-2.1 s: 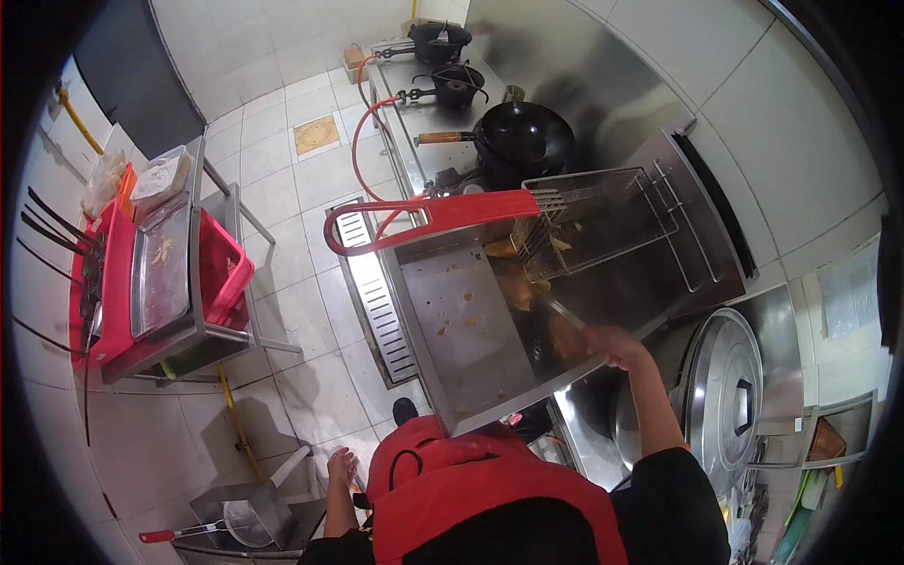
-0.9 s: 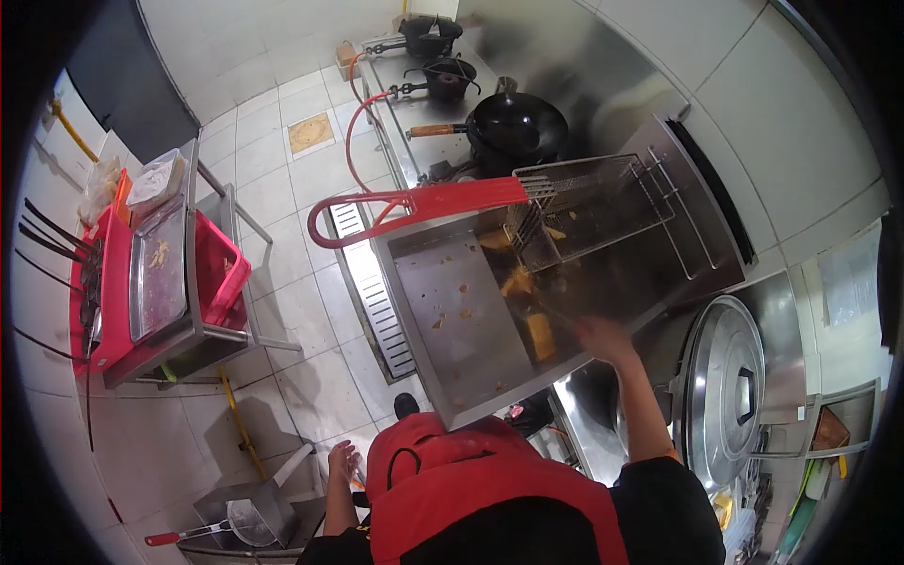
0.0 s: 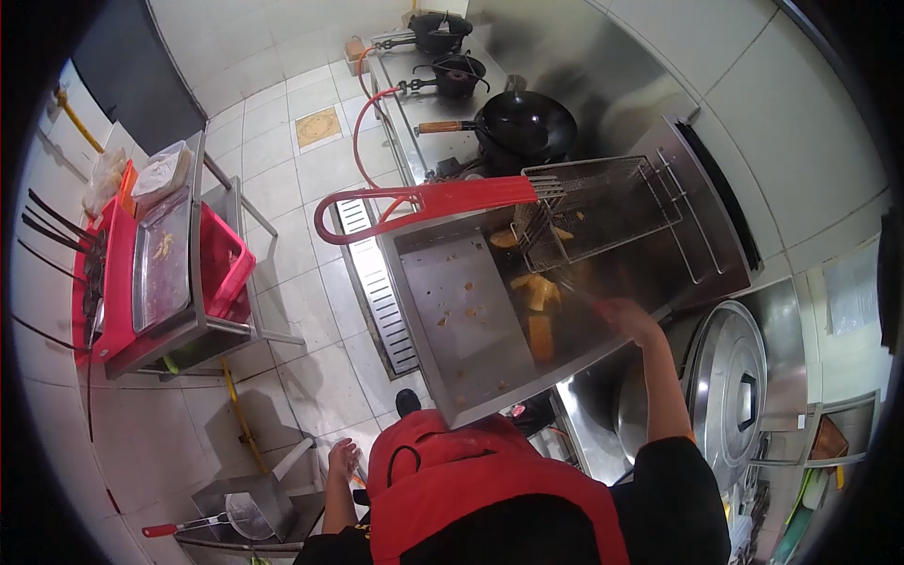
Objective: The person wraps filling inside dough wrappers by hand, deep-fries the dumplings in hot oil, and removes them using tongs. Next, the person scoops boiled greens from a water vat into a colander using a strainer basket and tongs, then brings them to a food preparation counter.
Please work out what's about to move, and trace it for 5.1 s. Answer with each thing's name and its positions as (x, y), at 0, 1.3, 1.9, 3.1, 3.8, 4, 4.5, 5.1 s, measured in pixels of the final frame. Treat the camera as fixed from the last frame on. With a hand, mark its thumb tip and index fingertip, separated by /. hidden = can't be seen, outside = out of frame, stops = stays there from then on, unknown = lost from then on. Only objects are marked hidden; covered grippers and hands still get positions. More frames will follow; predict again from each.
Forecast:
metal tongs with red grips: (581, 297) (568, 341) (612, 316) (576, 345) (558, 301) (553, 306) (572, 300) (565, 294)
long golden fried roll: (541, 336) (537, 313) (546, 319) (508, 322) (459, 338) stops
crinkled golden fried dumpling: (537, 290) (537, 290) (537, 290) (537, 290) (537, 290) (537, 290) (522, 271) (515, 268)
right hand: (603, 314)/(600, 311) (599, 359)/(597, 348) (642, 332)/(649, 325) (628, 360)/(618, 352) (583, 330)/(589, 308) (579, 330)/(584, 311) (600, 326)/(594, 322) (583, 314)/(578, 312)

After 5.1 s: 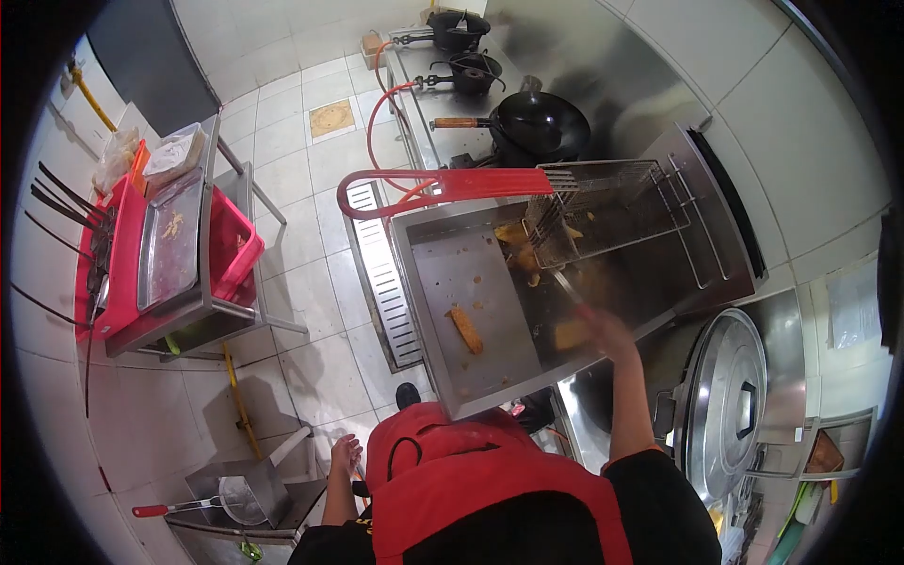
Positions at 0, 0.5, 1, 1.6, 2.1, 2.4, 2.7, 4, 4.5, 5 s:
metal tongs with red grips: (572, 292) (584, 315) (586, 313) (576, 303) (578, 345) (574, 339) (587, 330) (579, 306) (556, 274) (577, 291)
crinkled golden fried dumpling: (527, 260) (561, 278) (543, 291) (543, 291) (561, 312) (554, 307) (545, 298) stops
right hand: (590, 312)/(584, 311) (591, 348)/(601, 323) (607, 345)/(613, 331) (600, 324)/(603, 311) (597, 375)/(602, 355) (596, 364)/(599, 350) (614, 361)/(619, 344) (602, 327)/(609, 320) (574, 309)/(573, 281) (603, 319)/(602, 307)

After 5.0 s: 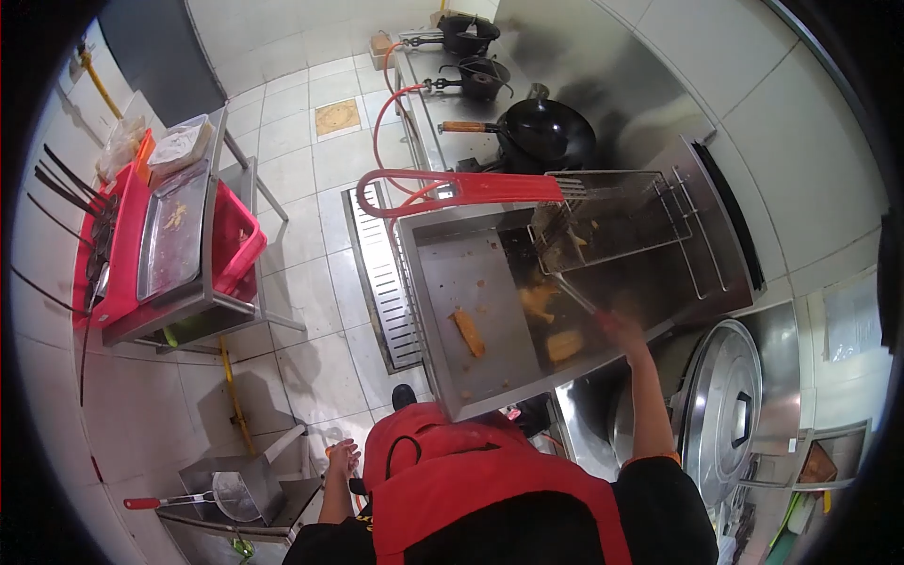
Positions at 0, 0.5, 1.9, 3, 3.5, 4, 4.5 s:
metal tongs with red grips: (579, 298) (600, 309) (628, 328) (617, 323) (630, 304) (624, 327) (629, 316)
left hand: (348, 447)/(350, 440) (352, 431)/(354, 422) (351, 437)/(352, 430) stops
right hand: (604, 326)/(603, 315) (619, 333)/(623, 325) (658, 351)/(661, 344) (632, 351)/(636, 344) (639, 336)/(648, 322) (645, 347)/(651, 348) (643, 334)/(649, 333)

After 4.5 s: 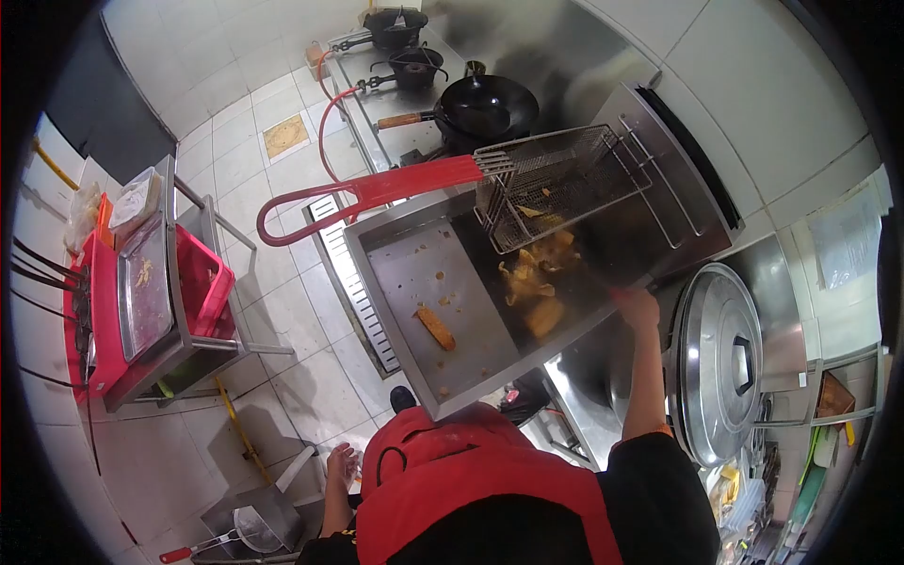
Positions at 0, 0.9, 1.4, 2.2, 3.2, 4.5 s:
metal tongs with red grips: (600, 280) (587, 276) (555, 316) (556, 294) (567, 293) (479, 277)
crinkled golden fried dumpling: (525, 278) (525, 278) (503, 282) (496, 259) (507, 263) (401, 246)
right hand: (618, 296)/(625, 294) (610, 305)/(616, 288) (589, 335)/(583, 335) (594, 316)/(587, 310) (616, 315)/(608, 313) (537, 305)/(529, 293)

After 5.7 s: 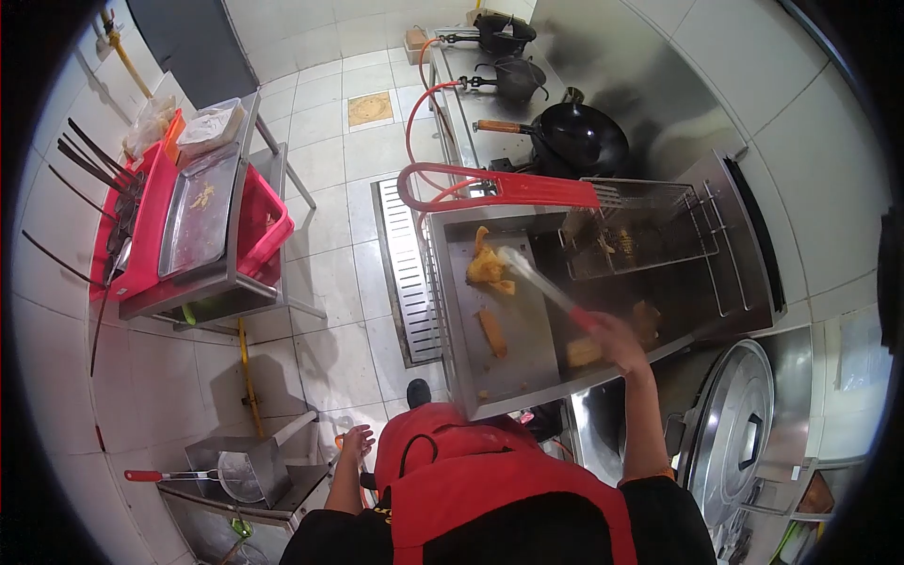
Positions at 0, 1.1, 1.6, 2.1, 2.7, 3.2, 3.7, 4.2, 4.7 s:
metal tongs with red grips: (551, 291) (630, 349) (642, 343) (618, 339) (620, 353) (600, 370) (609, 349) (622, 334) (587, 336)
flat rectangular fried dumpling: (583, 350) hidden (585, 347) (575, 348) (572, 341) (573, 337) (571, 325) (572, 312) (563, 301)
right hand: (591, 328)/(585, 317) (665, 362)/(656, 346) (675, 353)/(663, 342) (646, 343)/(637, 330) (655, 367)/(640, 354) (624, 390)/(620, 378) (639, 370)/(641, 354) (662, 364)/(657, 355) (613, 364)/(619, 349)

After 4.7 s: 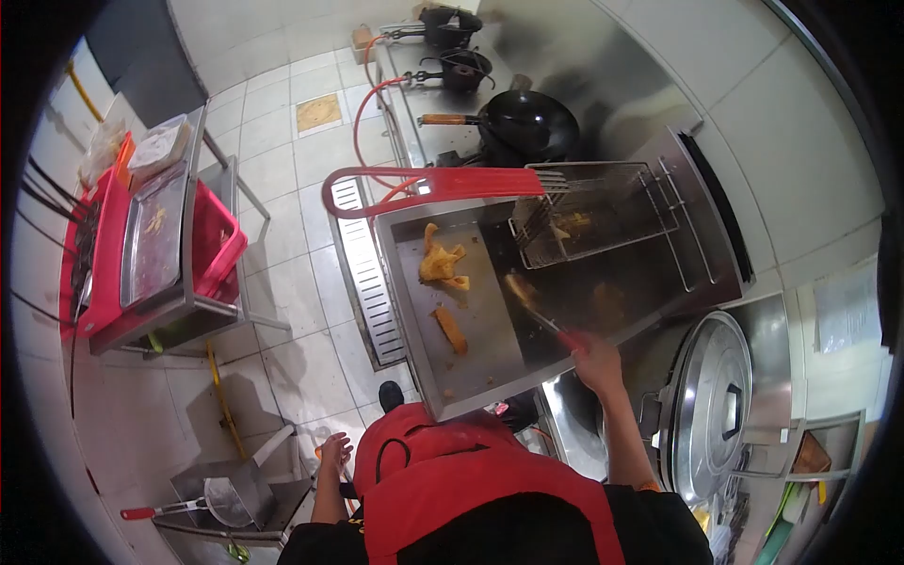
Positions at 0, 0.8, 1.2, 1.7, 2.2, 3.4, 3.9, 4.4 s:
metal tongs with red grips: (548, 325) (629, 248) hidden hidden hidden hidden hidden hidden
left hand: (342, 441)/(344, 433) (339, 427)/(340, 420) (265, 562)/(249, 533) unknown
right hand: (578, 351)/(582, 334) (671, 276)/(660, 251) (506, 288)/(489, 247) outside outside outside outside outside

